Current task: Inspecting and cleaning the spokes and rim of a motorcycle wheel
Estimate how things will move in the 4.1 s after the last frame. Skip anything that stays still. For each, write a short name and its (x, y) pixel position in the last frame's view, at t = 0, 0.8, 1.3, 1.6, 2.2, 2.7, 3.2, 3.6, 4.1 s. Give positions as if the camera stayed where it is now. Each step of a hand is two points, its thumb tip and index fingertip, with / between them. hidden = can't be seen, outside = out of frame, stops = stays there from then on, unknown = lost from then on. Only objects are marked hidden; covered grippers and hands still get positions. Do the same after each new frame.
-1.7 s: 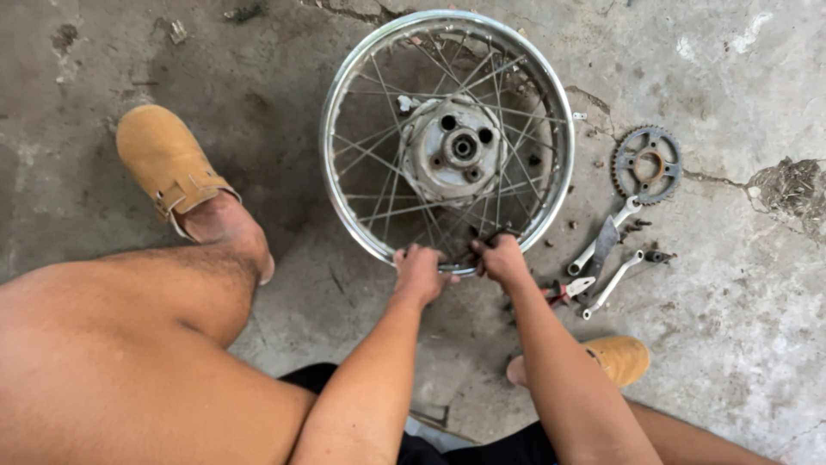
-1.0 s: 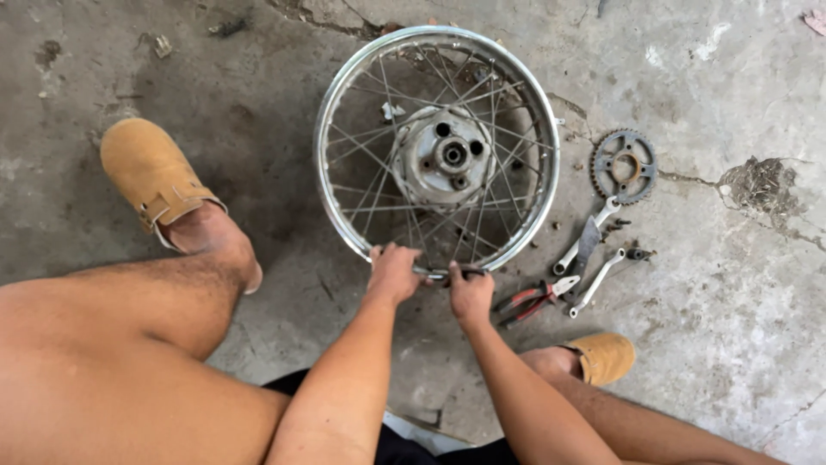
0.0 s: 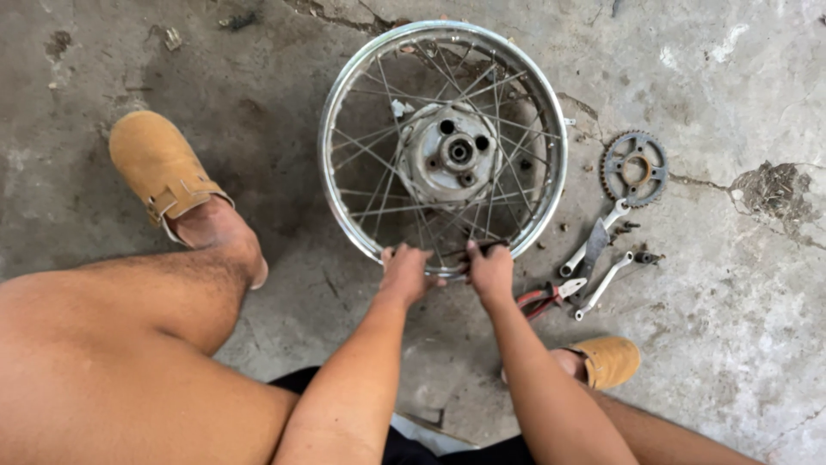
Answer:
small dark hand tool: (487, 247) (465, 269) (454, 261) (487, 245) (471, 262) (466, 274) (450, 275) (428, 270) (490, 241)
left hand: (441, 283)/(433, 258) (433, 277)/(433, 258) (435, 278)/(434, 257) (443, 282)/(433, 257) (439, 277)/(434, 257) (432, 278)/(431, 258) (428, 274)/(434, 259) (418, 256)/(428, 257) (442, 277)/(431, 257)
right hand: (473, 242)/(470, 257) (453, 261)/(452, 270) (442, 261)/(451, 263) (475, 247)/(474, 253) (460, 256)/(467, 270) (449, 266)/(459, 287) (438, 276)/(447, 278) (435, 279)/(437, 274) (481, 236)/(479, 247)

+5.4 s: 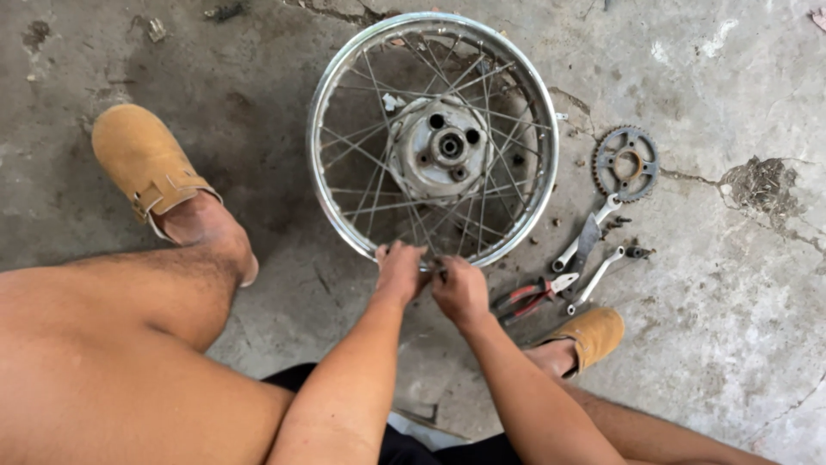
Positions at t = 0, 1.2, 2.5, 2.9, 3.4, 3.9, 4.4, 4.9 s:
small dark hand tool: (440, 270) (468, 234) (470, 238) (459, 267) (446, 275) (449, 277) (466, 258) (470, 242)
left hand: (423, 270)/(429, 256) (438, 277)/(427, 256) (435, 279)/(425, 255) (423, 275)/(423, 254) (420, 275)/(420, 252) (423, 276)/(420, 254) (429, 274)/(422, 253) (433, 278)/(422, 254)
right hand: (434, 273)/(438, 262) (461, 236)/(465, 240) (454, 243)/(456, 249) (441, 264)/(454, 276) (432, 276)/(437, 271) (434, 272)/(439, 271) (455, 253)/(453, 252) (460, 243)/(460, 251)

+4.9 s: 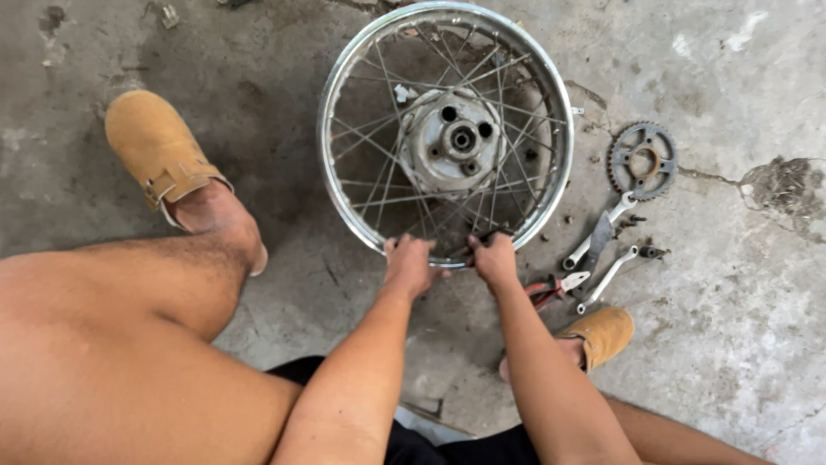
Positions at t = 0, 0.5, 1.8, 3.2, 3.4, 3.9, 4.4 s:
small dark hand tool: (484, 238) (447, 264) (483, 238) (484, 241) (486, 257) (478, 238) (446, 266)
left hand: (446, 273)/(435, 249) (431, 264)/(435, 247) (446, 272)/(437, 248) (442, 275)/(432, 247) (442, 272)/(433, 247) (440, 272)/(432, 246) (430, 267)/(433, 249)
right hand: (474, 238)/(473, 246) (441, 270)/(447, 263) (476, 235)/(472, 247) (469, 243)/(471, 255) (471, 254)/(471, 264) (462, 241)/(465, 251) (440, 277)/(452, 254)

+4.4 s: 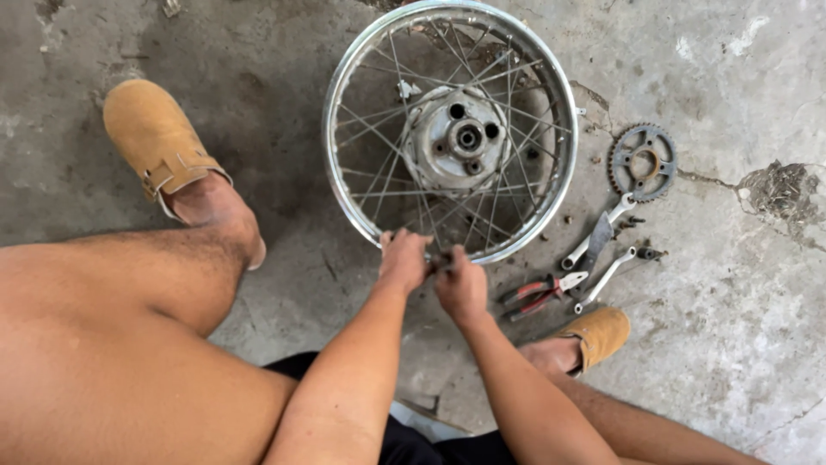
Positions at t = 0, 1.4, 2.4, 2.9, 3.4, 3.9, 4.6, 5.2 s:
small dark hand tool: (444, 261) (477, 250) (425, 258) (482, 232) (492, 242) (514, 227) (495, 219) (495, 221)
left hand: (429, 262)/(432, 244) (433, 263)/(431, 242) (413, 246)/(430, 245) (438, 265)/(430, 239) (425, 246)/(416, 234) (400, 241)/(388, 221) (419, 266)/(409, 251) (430, 278)/(461, 207)
right hand: (438, 272)/(450, 250) (466, 245)/(457, 256) (439, 268)/(437, 260) (470, 228)/(475, 236) (479, 241)/(482, 247) (498, 223)/(494, 229) (486, 220)/(489, 223) (477, 221)/(487, 231)

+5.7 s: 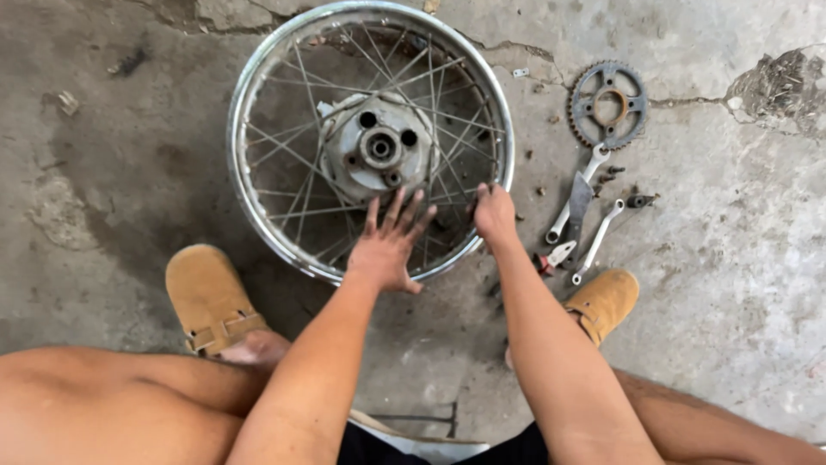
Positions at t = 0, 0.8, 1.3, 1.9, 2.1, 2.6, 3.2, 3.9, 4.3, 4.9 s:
small dark hand tool: (478, 201) (476, 230) (481, 233) (461, 233) (451, 234) (453, 252) (471, 241) (459, 278) (449, 276) (479, 239)
left hand: (417, 292)/(430, 208) (415, 286)/(433, 206) (445, 278)/(435, 206) (453, 268)/(434, 210) (453, 266)/(434, 210) (453, 259)/(435, 210) (451, 262)/(436, 213) (448, 264)/(442, 215) (447, 266)/(446, 221) (467, 247)/(441, 205)
right hand: (482, 186)/(475, 198) (481, 221)/(475, 231) (464, 223)/(477, 238) (442, 242)/(457, 251) (450, 235)/(455, 244) (452, 251)/(460, 262) (452, 249)/(461, 261) (448, 259)/(451, 272) (452, 248)/(457, 263) (476, 244)/(483, 248)

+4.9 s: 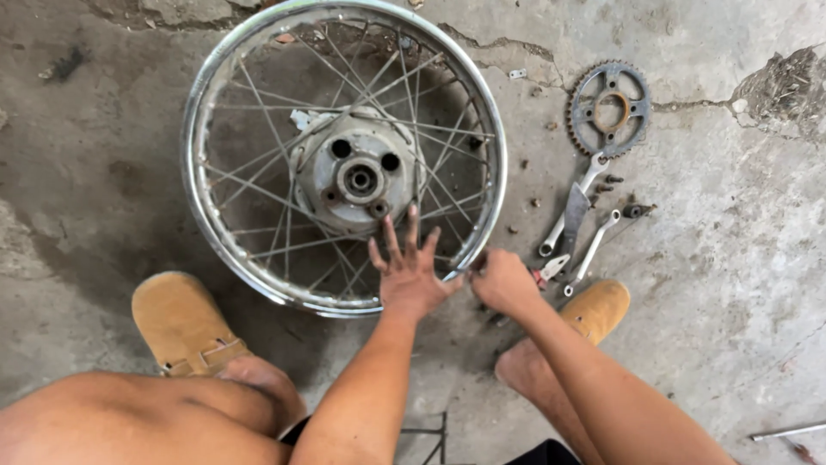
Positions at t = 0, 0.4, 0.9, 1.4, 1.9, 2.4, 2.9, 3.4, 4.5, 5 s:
small dark hand tool: (475, 265) (472, 258) (462, 271) (455, 274) (446, 255) (445, 264) (442, 269) (454, 261) (448, 264) (443, 267)
left hand: (463, 282)/(435, 233) (466, 277)/(436, 232) (461, 280)/(435, 232) (451, 278)/(434, 229) (435, 295)/(425, 235) (434, 295)/(423, 242) (428, 295)/(424, 245) (432, 296)/(424, 247) (433, 294)/(425, 245) (435, 290)/(426, 246)
right hand: (472, 272)/(479, 273) (473, 264)/(479, 265) (457, 285)/(477, 270) (450, 289)/(464, 268) (456, 250)/(464, 255) (450, 262)/(453, 272) (439, 286)/(437, 295) (464, 254)/(471, 263) (447, 275)/(445, 285) (442, 280)/(432, 295)

